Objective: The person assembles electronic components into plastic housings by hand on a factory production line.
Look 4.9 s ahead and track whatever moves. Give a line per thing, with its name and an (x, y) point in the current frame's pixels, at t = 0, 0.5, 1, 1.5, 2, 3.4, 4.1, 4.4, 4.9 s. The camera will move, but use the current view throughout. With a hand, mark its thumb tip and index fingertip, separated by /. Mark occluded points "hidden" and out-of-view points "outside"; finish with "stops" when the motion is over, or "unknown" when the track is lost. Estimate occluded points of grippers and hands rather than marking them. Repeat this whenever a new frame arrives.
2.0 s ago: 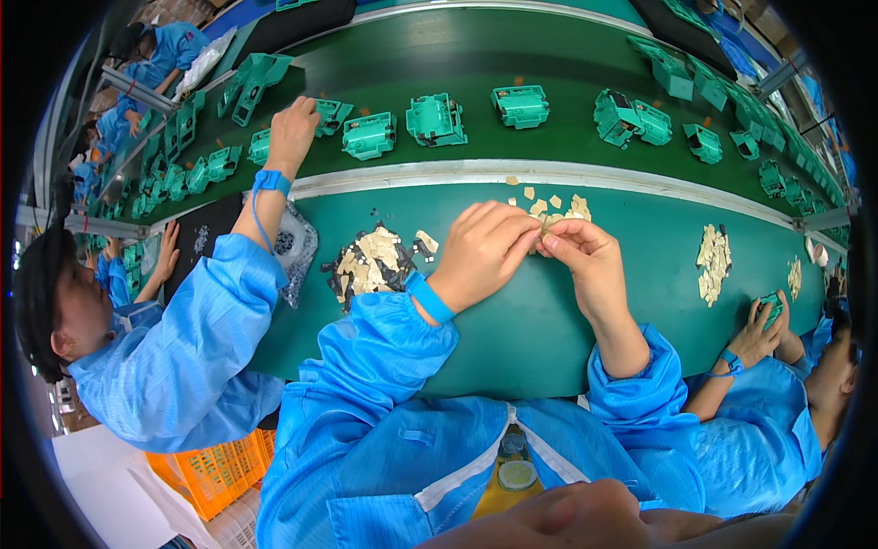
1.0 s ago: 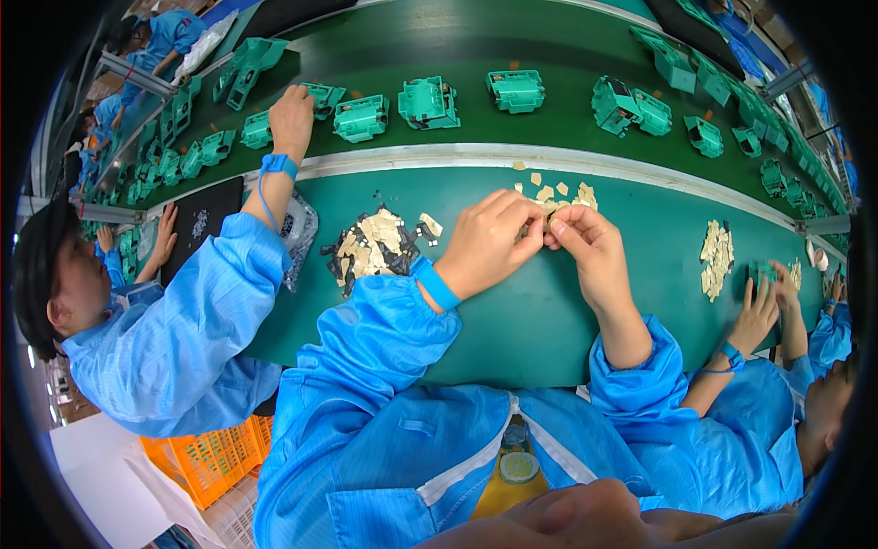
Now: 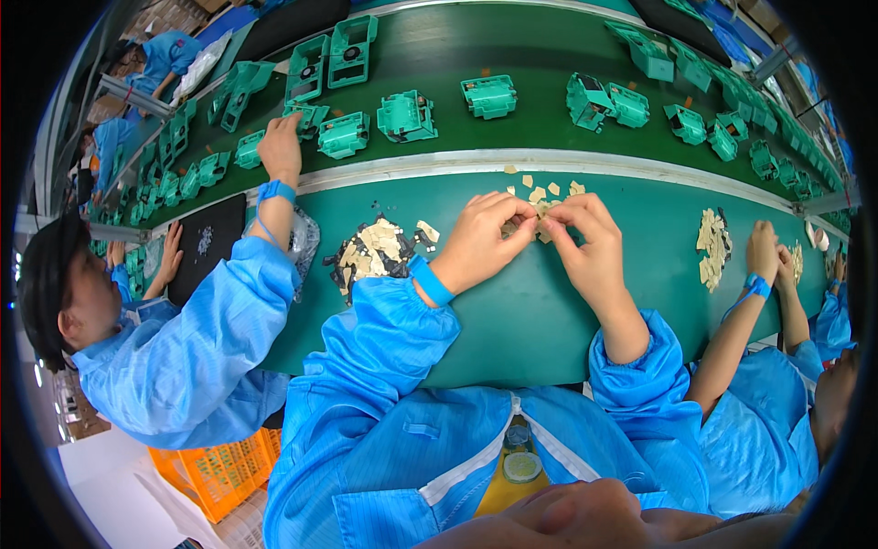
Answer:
green plastic housing: (589, 102) (589, 102) (589, 102) (589, 102) (589, 102) (536, 333) stops
small black flex cable: (540, 217) (552, 224) (570, 209) (577, 213) (591, 156) (586, 355) (572, 355) stops
left hand: (530, 226)/(528, 219) (540, 231)/(544, 224) (549, 217)/(550, 209) (548, 237)/(552, 232) (529, 283)/(524, 266) (539, 369)/(543, 310) stops
right hand: (554, 217)/(556, 211) (559, 232)/(560, 224) (589, 212)/(591, 211) (578, 211)/(579, 241) (588, 165)/(590, 161) (592, 348)/(599, 355) (568, 360)/(581, 359) (564, 365)/(577, 364) (562, 365)/(576, 363)

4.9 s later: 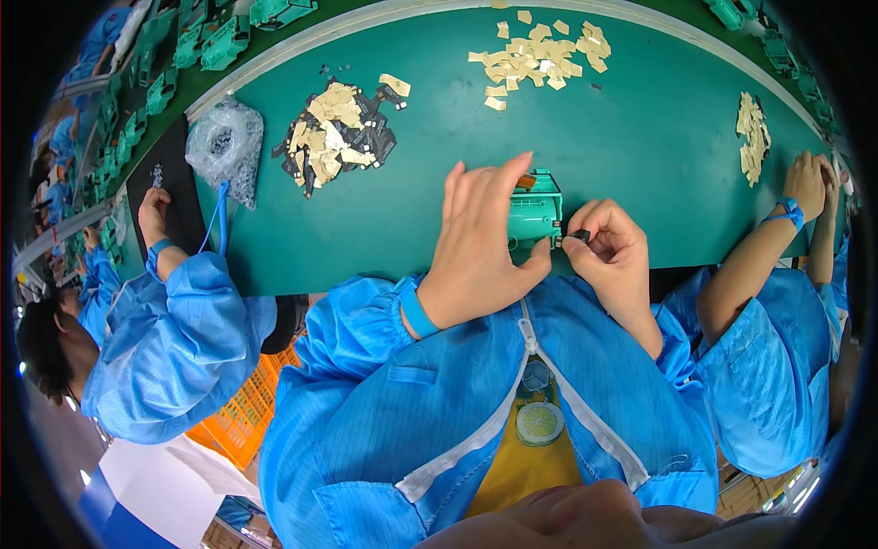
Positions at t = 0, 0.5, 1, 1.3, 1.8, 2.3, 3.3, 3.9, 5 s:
right hand: (566, 244)/(586, 242) (564, 244)/(584, 242) (566, 241)/(587, 239) (567, 240)/(589, 239) (568, 245)/(588, 240) (567, 243)/(589, 238) (579, 234)/(591, 236) (590, 240)/(596, 245) (571, 256)/(579, 259)

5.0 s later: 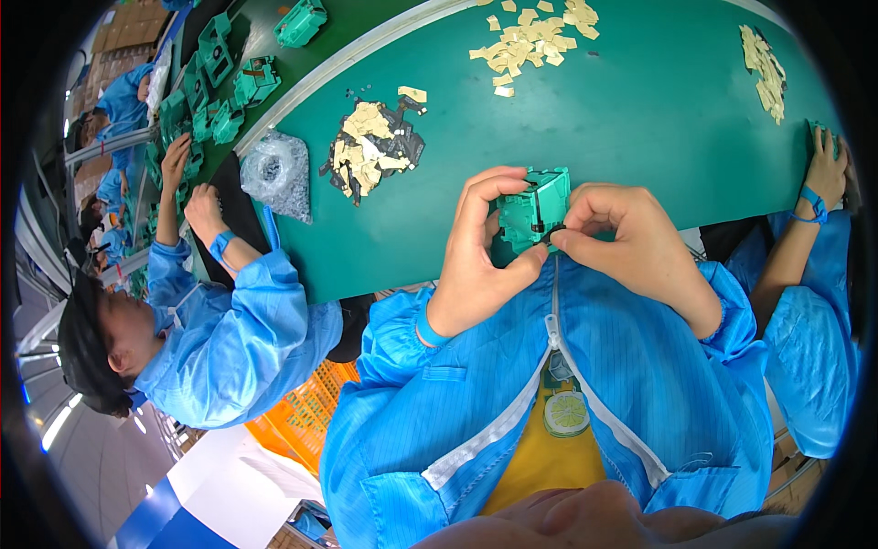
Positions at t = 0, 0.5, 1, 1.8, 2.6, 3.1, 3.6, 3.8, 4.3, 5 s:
green plastic housing: (534, 210) (534, 209) (521, 205) (314, 19) (297, 19) stops
small black flex cable: (553, 232) (553, 231) (534, 236) hidden hidden hidden hidden hidden hidden hidden
small black flex cable: hidden hidden hidden (313, 168) (326, 126) outside outside outside outside outside
left hand: (537, 251)/(526, 183) (537, 245)/(526, 184) (523, 253)/(497, 181) (422, 281)/(403, 260) (412, 254)/(395, 234) (511, 15)/(515, 7) (504, 16)/outside (499, 12)/outside (531, 15)/(529, 3) (547, 15)/(548, 3)
right hand: (560, 239)/(573, 241) (561, 234)/(574, 240) (545, 227)/(564, 193) (300, 22)/(326, 11) (364, 113)/(369, 100) outside/(542, 0) (533, 5)/outside (529, 19)/(522, 17) (548, 13)/(539, 9) (567, 11)/(564, 9)

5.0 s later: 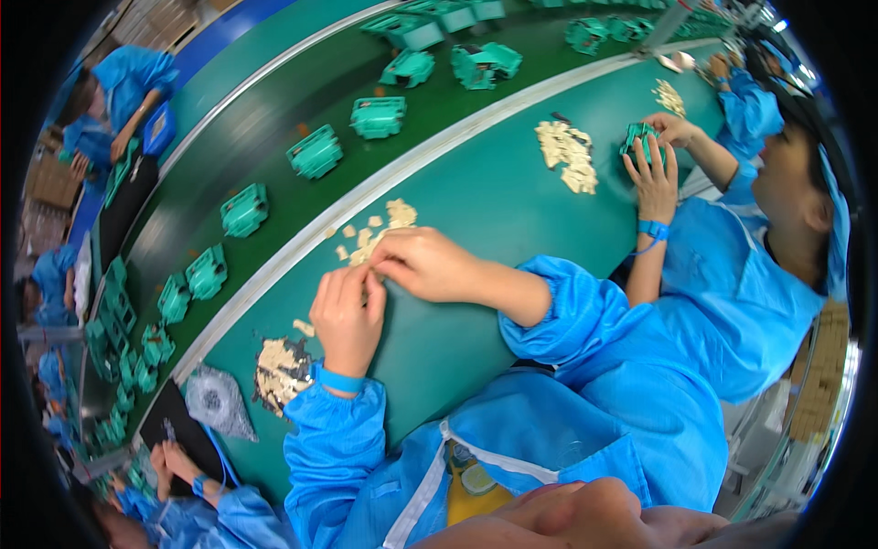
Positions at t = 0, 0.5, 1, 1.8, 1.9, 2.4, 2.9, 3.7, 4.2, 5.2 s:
small black flex cable: (370, 265) (334, 285) (333, 290) (325, 309) (326, 309) (330, 315) (332, 317) (328, 297) (348, 286) (363, 293)
left hand: (368, 276)/(366, 269) (332, 299)/(330, 298) (332, 303)/(328, 305) (341, 306)/(335, 305) (343, 306)/(336, 305) (345, 312)/(341, 310) (347, 315)/(342, 312) (340, 314)/(339, 308) (334, 297)/(326, 294) (362, 308)/(365, 298)
right hand: (379, 269)/(378, 265) (361, 278)/(358, 274) (357, 270)/(349, 264) (352, 297)/(348, 290) (353, 298)/(349, 292) (355, 304)/(352, 299) (358, 304)/(357, 301) (343, 278)/(359, 294) (364, 279)/(359, 266) (369, 276)/(384, 287)

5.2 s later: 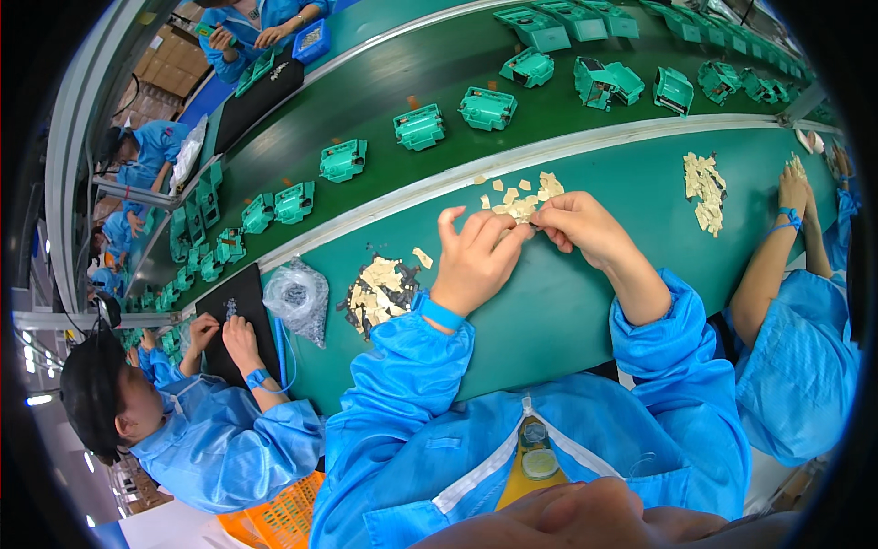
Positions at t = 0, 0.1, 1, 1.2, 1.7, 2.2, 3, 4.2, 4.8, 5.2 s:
green plastic housing: (595, 82) (595, 82) (578, 96) (533, 261) (522, 328) (532, 321) (518, 345) (521, 340) stops
small black flex cable: (532, 224) (533, 225) (611, 66) (527, 188) (528, 254) (579, 289) (559, 351) (555, 347) stops
left hand: (513, 242)/(525, 231) (515, 237)/(523, 230) (500, 357)/(503, 350) (483, 349)/(482, 343) (507, 341)/(502, 320) (528, 359)/(528, 309) (525, 357)/(501, 305) (532, 359)/(514, 308) stops
right hand: (532, 216)/(539, 231) (535, 218)/(541, 232) (591, 87)/(625, 73) (549, 237)/(540, 193) (536, 310)/(539, 264) (577, 299)/(583, 279) (554, 358)/(566, 349) (550, 354)/(563, 345) stops

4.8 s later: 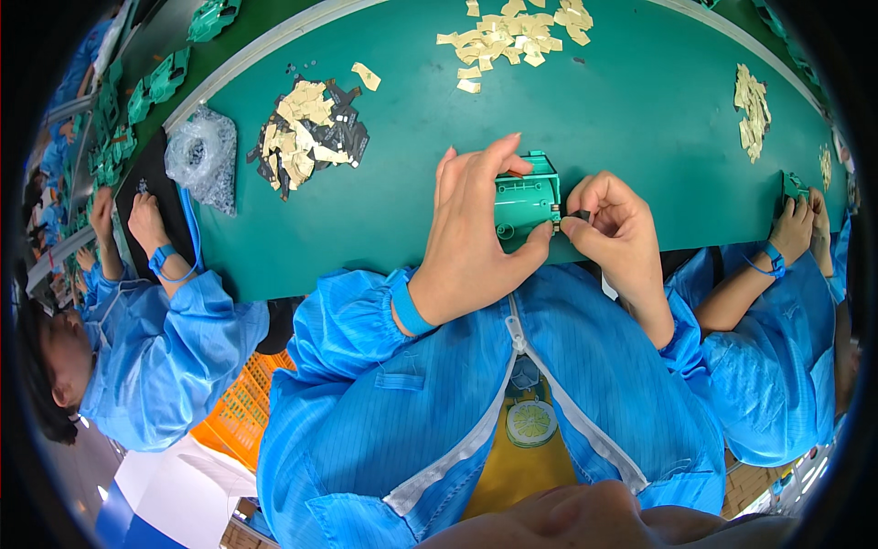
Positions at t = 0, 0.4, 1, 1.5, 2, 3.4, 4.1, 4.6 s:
green plastic housing: (527, 198) (528, 195) (535, 216) (541, 225) (528, 237) (524, 202) (498, 191) (498, 190)
small black flex cable: (576, 217) (577, 213) (574, 235) (564, 250) (545, 271) (552, 242) (533, 226) (524, 222)
left hand: (533, 229)/(519, 139) (536, 227)/(520, 136) (553, 260)/(525, 144) (536, 279)/(541, 194) (510, 284)/(523, 207) (519, 254)/(515, 168) (497, 241)/(494, 162) (495, 239)/(488, 162)
right hand: (563, 227)/(588, 219) (566, 221)/(588, 217) (584, 227)/(600, 227) (571, 255)/(584, 261) (553, 277)/(562, 282) (575, 238)/(593, 235) (548, 235)/(561, 229) (556, 251)/(585, 201)

